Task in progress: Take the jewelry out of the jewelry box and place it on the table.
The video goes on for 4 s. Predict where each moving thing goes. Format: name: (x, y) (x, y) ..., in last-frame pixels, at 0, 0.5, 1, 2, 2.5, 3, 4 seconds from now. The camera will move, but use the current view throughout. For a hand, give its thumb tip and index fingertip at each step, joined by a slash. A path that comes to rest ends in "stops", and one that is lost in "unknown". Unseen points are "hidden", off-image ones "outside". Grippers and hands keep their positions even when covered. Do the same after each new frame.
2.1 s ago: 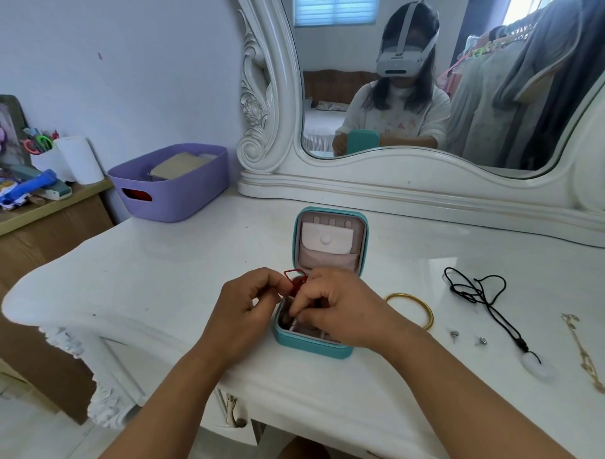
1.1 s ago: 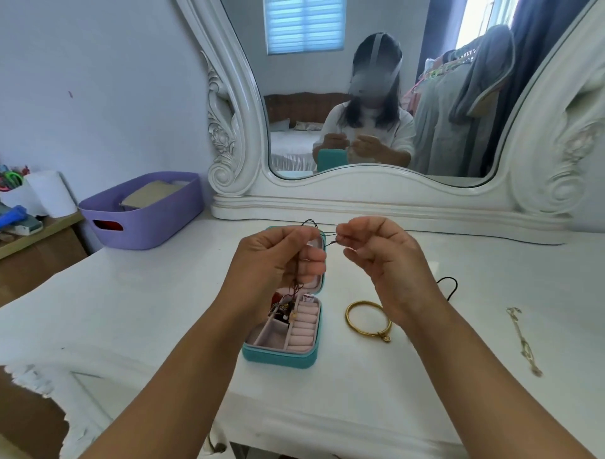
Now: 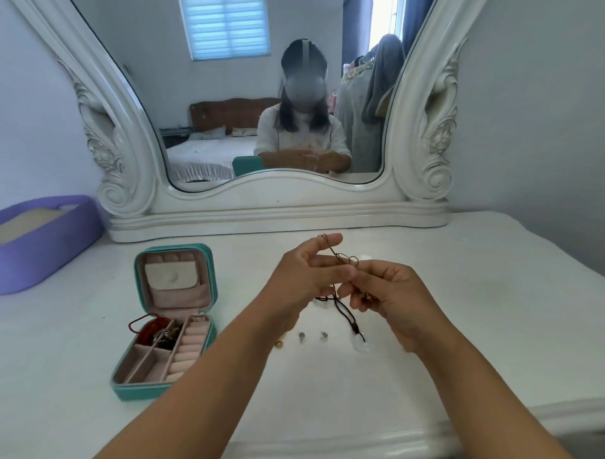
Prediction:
gold pendant on thin dark cord: (348, 262) (385, 267) (374, 296) (373, 303) stops
black and gold bead bracelet: (167, 336) (167, 336) (167, 336) (167, 337) (166, 338) (165, 338) (146, 336)
left hand: (355, 265)/(347, 241) (384, 264)/(382, 244) (371, 281)/(370, 272) (219, 286)/(224, 282) (170, 331)/(184, 326) (172, 330)/(183, 323) (162, 337)/(154, 345)
right hand: (348, 273)/(338, 278) (382, 279)/(374, 282) (375, 320)/(388, 323) (266, 317)/(268, 318) (187, 328)/(177, 325) (185, 329)/(167, 317) (163, 332)/(162, 330)

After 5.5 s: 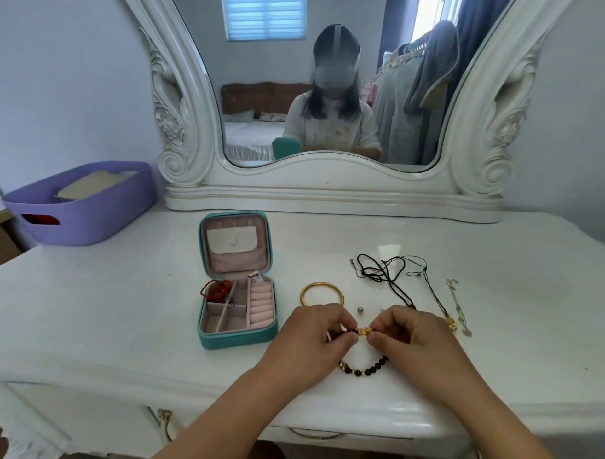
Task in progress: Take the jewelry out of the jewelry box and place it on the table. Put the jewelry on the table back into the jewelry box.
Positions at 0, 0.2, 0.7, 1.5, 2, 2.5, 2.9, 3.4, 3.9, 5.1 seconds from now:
black and gold bead bracelet: (363, 354) (360, 355) (354, 351) (350, 347) stops
gold bangle: (321, 296) (321, 296) (321, 296) (321, 296) (321, 296) (321, 296) (333, 298) (333, 299) (333, 280) (392, 274)
left hand: (360, 330)/(363, 329) (356, 326)/(359, 323) (354, 322)/(356, 321) (381, 326)/(388, 305) (402, 344)/(394, 300) (368, 308)/(371, 288) (318, 309)/(337, 287) (324, 302)/(342, 285) (321, 281)/(335, 261) (368, 311)/(382, 305)
right hand: (367, 335)/(370, 339) (368, 336)/(370, 335) (382, 324)/(384, 325) (438, 298)/(440, 302) (444, 305)/(443, 304) (421, 312)/(421, 305) (436, 308)/(432, 300) (406, 305)/(405, 298) (336, 274)/(325, 267) (409, 276)/(400, 270)

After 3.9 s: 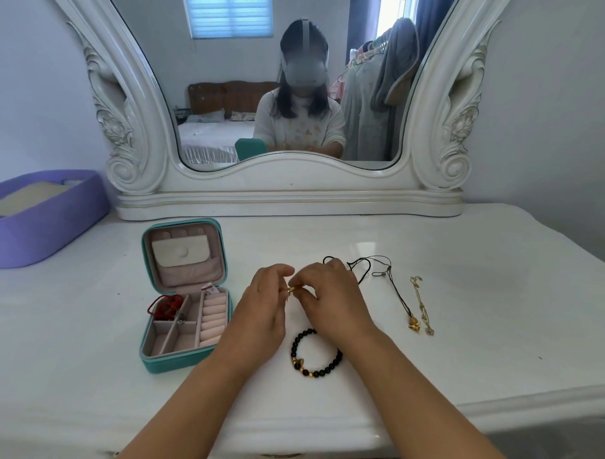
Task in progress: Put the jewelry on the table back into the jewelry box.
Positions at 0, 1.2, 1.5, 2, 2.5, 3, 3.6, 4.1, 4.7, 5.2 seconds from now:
gold bangle: (292, 289) (352, 277) (354, 277) (270, 263) (180, 256) (175, 245) (178, 245) (187, 255) (186, 252) (184, 221)
teal jewelry box: (186, 293) (186, 293) (186, 293) (186, 293) (186, 293) (197, 291) (199, 292) (196, 288) (201, 290) (207, 286)
left hand: (281, 289)/(294, 268) (329, 318)/(343, 311) (346, 303)/(344, 293) (254, 258)/(261, 245) (172, 259)/(169, 244) (175, 249)/(172, 236) (182, 260)/(175, 235) (185, 262)/(134, 212) (204, 274)/(178, 223) (192, 270)/(181, 251)
right hand: (297, 281)/(286, 273) (371, 277)/(363, 272) (372, 277)/(364, 271) (290, 258)/(283, 250) (205, 252)/(194, 251) (204, 246)/(192, 246) (206, 241)/(196, 241) (205, 244)/(201, 246) (209, 243)/(206, 245) (212, 215)/(207, 209)

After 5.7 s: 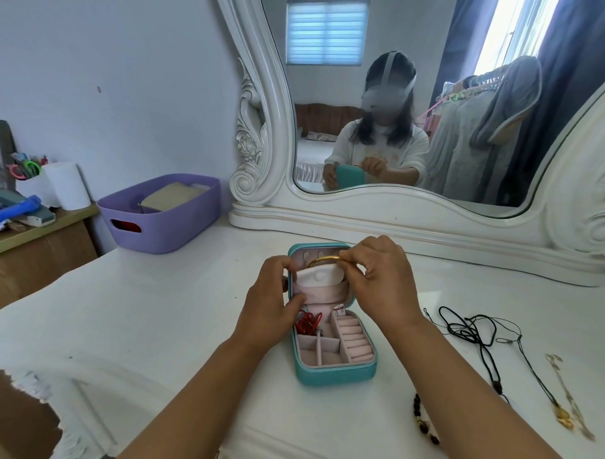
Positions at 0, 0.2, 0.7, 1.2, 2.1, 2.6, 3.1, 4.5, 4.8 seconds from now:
gold bangle: (328, 264) (330, 258) (327, 259) (323, 258) (314, 255) stops
silver stud earring: (444, 367) (444, 367) (444, 367) (444, 367) (444, 367) hidden hidden (335, 327) hidden
silver stud earring: (462, 382) (462, 382) (462, 382) (462, 382) (462, 382) (462, 382) hidden (340, 326) (339, 329)
teal jewelry box: (328, 312) (328, 314) (328, 314) (326, 315) (316, 312) stops
left hand: (306, 292)/(299, 266) (306, 291)/(309, 255) (305, 287)/(307, 255) (304, 285)/(313, 259) (316, 294)/(325, 271) (458, 379)/(454, 353) (433, 348)/(448, 345) (337, 332)/(339, 317) (339, 332)/(339, 318)
right hand: (345, 261)/(341, 259) (348, 253)/(342, 249) (348, 256)/(341, 256) (344, 270)/(329, 261) (434, 342)/(426, 333) (497, 377)/(495, 376) (463, 374)/(451, 378) (342, 330)/(342, 329) (342, 336)/(341, 336)

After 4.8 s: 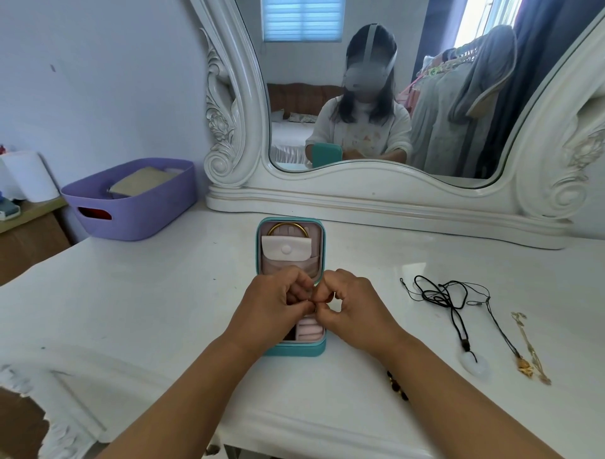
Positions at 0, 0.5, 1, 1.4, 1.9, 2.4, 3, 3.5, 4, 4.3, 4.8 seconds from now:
white pendant on black cord: (454, 312) (454, 312) (454, 312) (454, 312) (454, 312) (454, 312) (454, 312) (458, 324) (460, 283) (405, 286) (339, 291)
left hand: (316, 304)/(315, 291) (312, 307)/(318, 299) (312, 303)/(317, 293) (312, 302)/(312, 302) (311, 301)/(308, 298) (339, 290)/(339, 284) (505, 376)/(495, 343) (451, 324)/(470, 327) (412, 237)/(425, 266) (367, 221)/(380, 237) (329, 266)/(329, 250)
right hand: (318, 308)/(318, 307) (313, 307)/(306, 305) (315, 308)/(310, 307) (320, 313)/(311, 311) (321, 312)/(312, 309) (341, 303)/(327, 292) (504, 313)/(493, 311) (480, 345)/(446, 319) (462, 272)/(448, 285) (400, 270)/(391, 247) (329, 276)/(334, 274)

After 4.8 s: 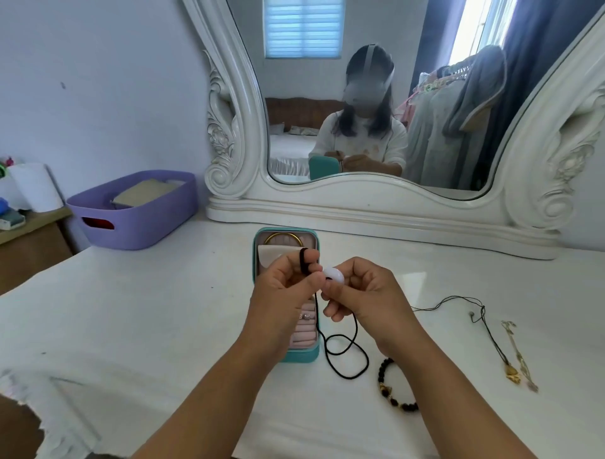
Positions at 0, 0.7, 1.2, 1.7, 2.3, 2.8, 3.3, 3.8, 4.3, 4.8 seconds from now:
white pendant on black cord: (331, 298) (316, 260) (280, 292) (277, 288) (280, 317) (275, 335) (280, 333) (272, 327) (282, 330) (283, 328)
left hand: (322, 274)/(322, 258) (313, 279)/(327, 309) (272, 258)/(284, 278) (270, 268)/(286, 257) (276, 315)/(267, 314) (255, 346)/(286, 323) (281, 331)/(285, 323) (269, 331)/(269, 313) (275, 331)/(281, 327) (263, 322)/(278, 308)
right hand: (321, 284)/(326, 281) (324, 229)/(329, 233) (280, 294)/(283, 287) (272, 284)/(270, 275) (274, 322)/(264, 308) (284, 337)/(276, 335) (290, 332)/(283, 321) (273, 325)/(258, 330) (302, 321)/(280, 329) (293, 313)/(261, 306)

